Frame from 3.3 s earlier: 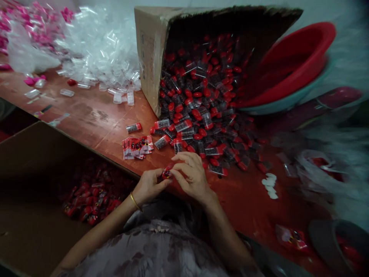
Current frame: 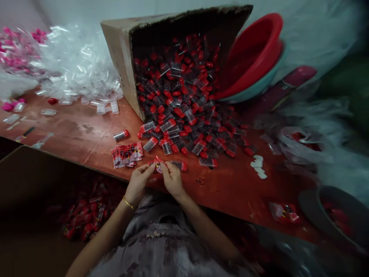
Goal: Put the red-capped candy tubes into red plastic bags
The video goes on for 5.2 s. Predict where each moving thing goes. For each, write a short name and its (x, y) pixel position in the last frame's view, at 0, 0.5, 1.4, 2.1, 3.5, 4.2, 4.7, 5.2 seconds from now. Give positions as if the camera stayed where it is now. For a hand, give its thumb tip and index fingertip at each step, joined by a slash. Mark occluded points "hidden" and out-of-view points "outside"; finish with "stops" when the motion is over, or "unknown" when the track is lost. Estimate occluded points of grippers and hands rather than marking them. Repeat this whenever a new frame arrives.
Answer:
red-capped candy tube: (179, 165) (179, 173) (175, 183) (168, 177) stops
left hand: (157, 164)/(157, 165) (156, 162)/(153, 165) (159, 165)/(159, 166) (163, 169)/(161, 166) (169, 173)/(172, 169) (167, 165)/(170, 165) (161, 163)/(171, 162) (167, 164)/(170, 165)
right hand: (162, 164)/(160, 171) (173, 174)/(176, 171) (180, 188)/(177, 192) (171, 181)/(167, 184) (170, 178)/(165, 182) (167, 181)/(163, 181) (170, 177)/(165, 184) (169, 180)/(165, 183)

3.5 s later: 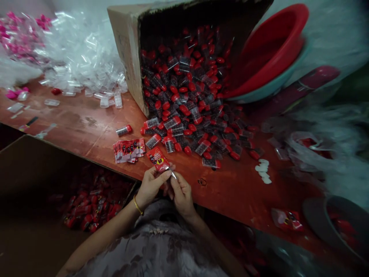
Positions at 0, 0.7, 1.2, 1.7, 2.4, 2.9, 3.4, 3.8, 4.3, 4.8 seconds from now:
red-capped candy tube: (211, 163) (211, 163) (211, 163) (211, 163) (211, 163) (211, 163) (205, 162) (184, 155) (183, 156) (181, 156)
left hand: (171, 171)/(174, 167) (169, 163)/(172, 163) (163, 161)/(173, 160) (169, 162)/(172, 164) (170, 168)/(178, 167) (169, 170)/(177, 168) (48, 195)/(70, 185) (138, 149)/(138, 141) (141, 150)/(141, 145) (139, 147)/(141, 143)
right hand: (172, 176)/(166, 180) (169, 179)/(164, 179) (171, 175)/(166, 182) (170, 178)/(165, 181) (170, 174)/(169, 181) (162, 177)/(168, 181) (202, 161)/(209, 157) (182, 158)/(188, 151) (183, 159)/(187, 153) (178, 162)/(178, 156)

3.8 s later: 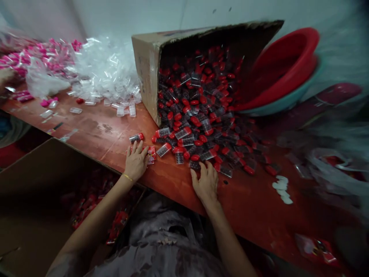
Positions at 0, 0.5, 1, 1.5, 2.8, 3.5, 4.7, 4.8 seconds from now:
red plastic bag: hidden hidden hidden (170, 166) (172, 173) (175, 175) (173, 177) (171, 177)
red-capped candy tube: (195, 165) (194, 166) (192, 167) (198, 167) (201, 181) (193, 191) (188, 194) (189, 195)
left hand: (149, 157)/(149, 149) (152, 158)/(152, 153) (151, 155)/(152, 151) (171, 170)/(171, 166) (175, 169)/(172, 174) (178, 175)/(176, 176) (176, 174)/(174, 176) (174, 171)/(173, 176)
right hand: (192, 169)/(198, 162) (194, 170)/(197, 164) (189, 172)/(189, 166) (174, 171)/(169, 177) (200, 185)/(203, 177) (200, 194)/(195, 194) (195, 195)/(189, 198) (196, 196)/(189, 198)

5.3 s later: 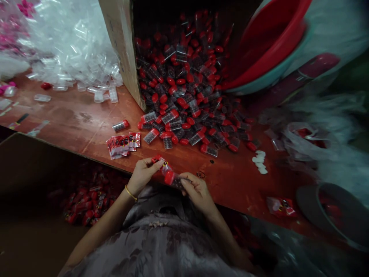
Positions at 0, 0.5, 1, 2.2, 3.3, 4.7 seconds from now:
red plastic bag: (162, 165) (160, 165) (160, 164) (161, 166) (162, 156) (150, 156)
red-capped candy tube: (174, 180) (173, 180) (173, 179) (174, 179) (173, 170) (163, 166)
left hand: (165, 162)/(165, 163) (160, 155)/(161, 167) (161, 157)/(161, 165) (162, 159)/(164, 165) (168, 167)/(168, 164) (164, 159)/(168, 157)
right hand: (182, 179)/(177, 183) (180, 180)/(175, 182) (181, 180)/(176, 182) (181, 180)/(176, 182) (177, 175)/(171, 172) (165, 169)/(159, 167)

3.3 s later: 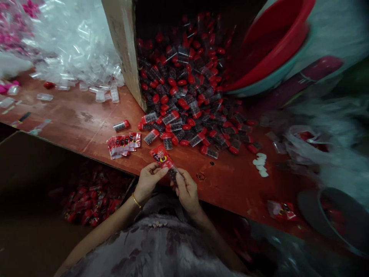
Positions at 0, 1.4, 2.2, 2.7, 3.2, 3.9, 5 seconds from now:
red plastic bag: (161, 156) (150, 156) (147, 160) (146, 164) hidden hidden hidden
red-capped candy tube: (172, 171) (164, 167) (155, 169) (153, 169) hidden hidden hidden
red-capped candy tube: (210, 152) (210, 152) (210, 152) (210, 152) (179, 153) (171, 156) (175, 154)
left hand: (168, 168)/(167, 165) (164, 160)/(168, 158) (158, 166)/(163, 166) (156, 171)/(160, 174) (80, 178)/(85, 174) (137, 144)/(138, 141) (147, 151)/(147, 159)
right hand: (177, 176)/(171, 173) (165, 170)/(159, 167) (155, 175)/(158, 167) (152, 177)/(152, 164) (180, 159)/(182, 149) (173, 162)/(173, 152) (164, 154)/(161, 163)

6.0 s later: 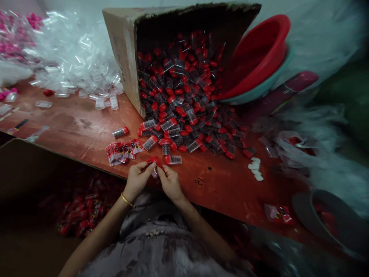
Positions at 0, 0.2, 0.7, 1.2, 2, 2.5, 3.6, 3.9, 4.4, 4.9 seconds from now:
red plastic bag: (155, 164) (151, 165) (150, 164) (162, 167) (160, 168) (159, 168) (161, 164) (159, 164) (161, 167) (155, 166)
red-capped candy tube: (174, 160) (174, 160) (175, 163) (177, 179) (178, 182) (177, 179) (172, 176) (173, 175) (173, 179) (163, 172)
left hand: (158, 166)/(158, 169) (154, 163)/(151, 168) (150, 159)/(151, 165) (161, 165)/(162, 171) (161, 169)/(161, 170) (168, 174)/(167, 173) (169, 174)/(170, 175) (167, 174)/(169, 180) (175, 173)/(174, 171) (167, 170)/(173, 169)
right hand: (157, 168)/(155, 175) (167, 166)/(163, 163) (174, 167)/(176, 162) (172, 181)/(172, 176) (177, 184)/(177, 180) (174, 181)/(172, 177) (170, 177)/(169, 176) (170, 177)/(169, 174) (167, 178)/(165, 171) (164, 178)/(166, 179)

